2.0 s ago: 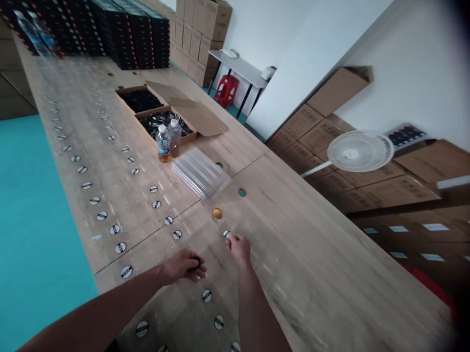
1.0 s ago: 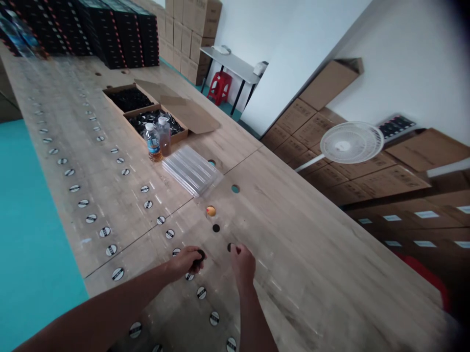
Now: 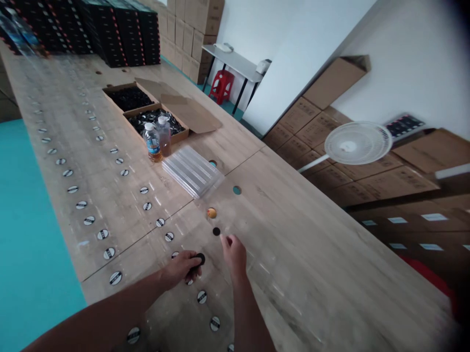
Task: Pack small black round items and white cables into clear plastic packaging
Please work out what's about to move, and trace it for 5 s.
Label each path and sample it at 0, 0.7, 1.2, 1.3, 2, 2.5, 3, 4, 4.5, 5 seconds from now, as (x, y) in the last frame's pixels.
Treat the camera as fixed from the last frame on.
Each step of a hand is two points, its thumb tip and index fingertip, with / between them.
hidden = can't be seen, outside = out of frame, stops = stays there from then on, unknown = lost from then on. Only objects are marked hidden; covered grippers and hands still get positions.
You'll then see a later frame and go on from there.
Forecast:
stack of black round discs: (198, 260) (200, 277) (187, 275) (184, 273) (189, 279) (194, 283) (224, 301) (264, 330) (272, 324) (275, 340)
left hand: (204, 258)/(200, 264) (206, 277)/(208, 278) (191, 273)/(195, 275) (189, 271)/(193, 273) (197, 274)/(197, 282) (197, 282)/(199, 289) (230, 302)/(227, 307) (280, 330)/(272, 328) (281, 332)/(270, 326) outside/(280, 343)
right hand: (220, 236)/(222, 243) (258, 268)/(254, 276) (220, 232)/(220, 228) (219, 230)/(220, 228) (249, 259)/(247, 260) (248, 262)/(248, 264) (234, 295)/(229, 301) (285, 316)/(277, 323) (283, 322)/(273, 328) (306, 334)/(307, 349)

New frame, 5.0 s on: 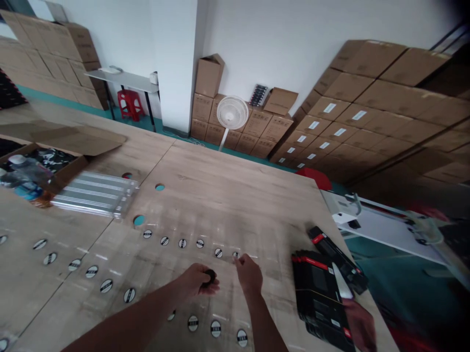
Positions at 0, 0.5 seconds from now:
stack of black round discs: (209, 278) (215, 289)
left hand: (216, 280)/(215, 277) (223, 290)/(223, 285)
right hand: (237, 257)/(240, 266) (254, 268)/(253, 276)

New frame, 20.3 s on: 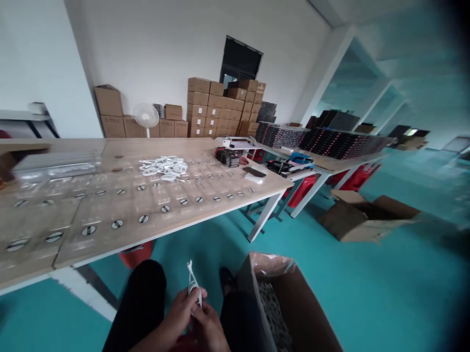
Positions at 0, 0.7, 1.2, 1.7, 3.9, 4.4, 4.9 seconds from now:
coiled white cable: (194, 286) (204, 294) (214, 288) (210, 282) hidden hidden (222, 279)
clear plastic package tray: (164, 206) (164, 206) (164, 206) (164, 206) (164, 206) (180, 211) (204, 262)
left hand: (196, 284)/(204, 292) (202, 301)/(196, 304) (207, 294)/(203, 318) (203, 285)/(197, 306) (180, 229)/(184, 221) (182, 221)/(190, 221) (211, 302)/(213, 295)
right hand: (192, 305)/(188, 305) (213, 285)/(202, 286) (216, 275)/(213, 279) (220, 274)/(213, 274) unknown

